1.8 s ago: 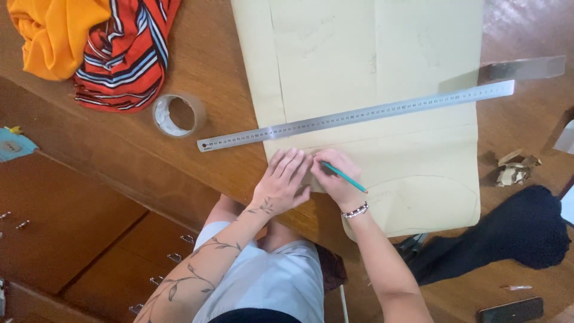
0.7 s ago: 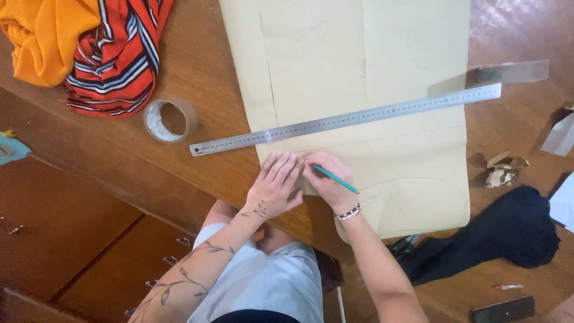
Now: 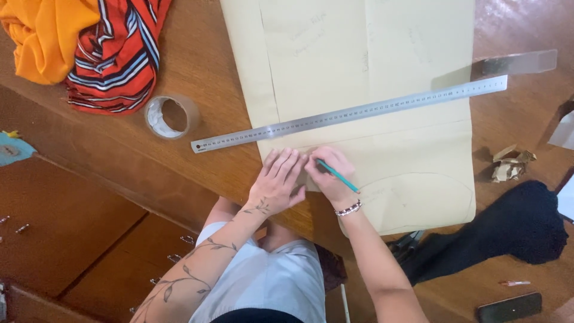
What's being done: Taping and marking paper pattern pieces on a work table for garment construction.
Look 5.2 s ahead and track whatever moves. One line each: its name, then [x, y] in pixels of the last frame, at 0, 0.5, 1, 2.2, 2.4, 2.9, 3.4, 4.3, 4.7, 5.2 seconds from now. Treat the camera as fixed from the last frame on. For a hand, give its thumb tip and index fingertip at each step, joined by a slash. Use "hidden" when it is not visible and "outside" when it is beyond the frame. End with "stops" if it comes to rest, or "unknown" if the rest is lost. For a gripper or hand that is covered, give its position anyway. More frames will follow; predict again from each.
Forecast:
green pencil: [336, 176] [341, 176] [344, 176] [429, 159] [429, 158] [428, 161] [433, 160] [435, 161] [462, 158] [458, 153]
left hand: [304, 187]/[306, 157] [304, 187]/[306, 157] [304, 186]/[306, 157] [383, 185]/[388, 149] [383, 185]/[387, 150] [382, 184]/[386, 149] [381, 183]/[387, 148] [380, 184]/[388, 148] [381, 185]/[389, 149] [348, 172]/[358, 149]
right hand: [307, 157]/[310, 160] [313, 157]/[313, 159] [316, 156]/[316, 159] [389, 143]/[393, 143] [392, 140]/[395, 141] [395, 140]/[398, 143] [398, 139]/[402, 141] [403, 140]/[406, 142] [417, 145]/[423, 152] [417, 140]/[419, 145]

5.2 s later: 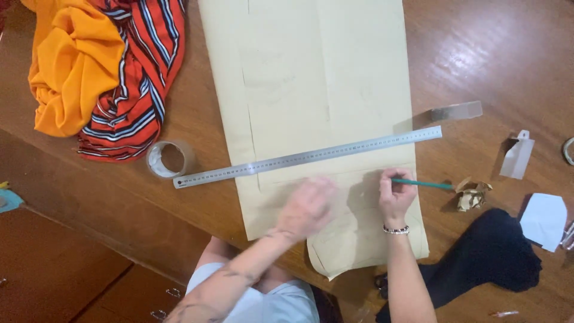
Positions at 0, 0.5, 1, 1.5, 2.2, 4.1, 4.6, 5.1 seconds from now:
green pencil: [420, 183] [342, 181] [356, 211] [370, 249] [382, 200] [419, 262] [409, 268] [387, 208]
long steel ruler: [310, 156] [309, 157] [304, 182] [380, 132] [406, 142] [411, 144] stops
cream paper pattern piece with darts: [325, 83] [325, 83] [325, 83] [325, 83] [328, 79] [328, 137] stops
left hand: [328, 204]/[334, 183] [253, 180]/[250, 164] [234, 190]/[238, 187] [258, 176]/[244, 154] [276, 191]/[275, 177] unknown
right hand: [385, 174]/[387, 178] [337, 158]/[338, 143] [351, 175]/[349, 173] [382, 215]/[401, 203] [396, 188]/[409, 178] [435, 276]/[415, 244] [425, 264]/[401, 238] [386, 206]/[374, 199]

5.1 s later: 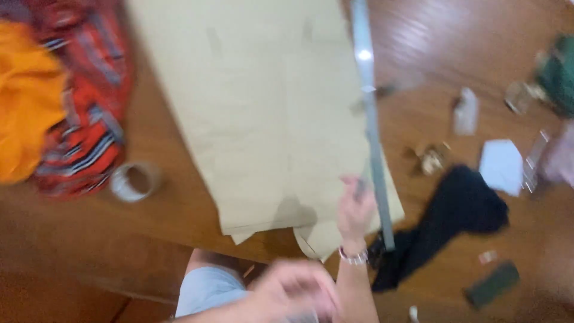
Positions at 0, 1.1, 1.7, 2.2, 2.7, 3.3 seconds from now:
green pencil: [361, 187] [355, 163] [411, 184] stops
cream paper pattern piece with darts: [287, 133] [273, 119] [291, 128] [271, 136] [287, 228] [249, 249]
left hand: [318, 277]/[322, 276] [281, 90]/[276, 50] [249, 137]/[226, 101] [263, 180]/[263, 137] [312, 214]/[308, 213] [261, 219]/[266, 221]
right hand: [355, 184]/[344, 180] [346, 157]/[355, 154] [292, 168]/[333, 152] [284, 187]/[287, 172] [325, 221]/[329, 216] [419, 263]/[422, 264]

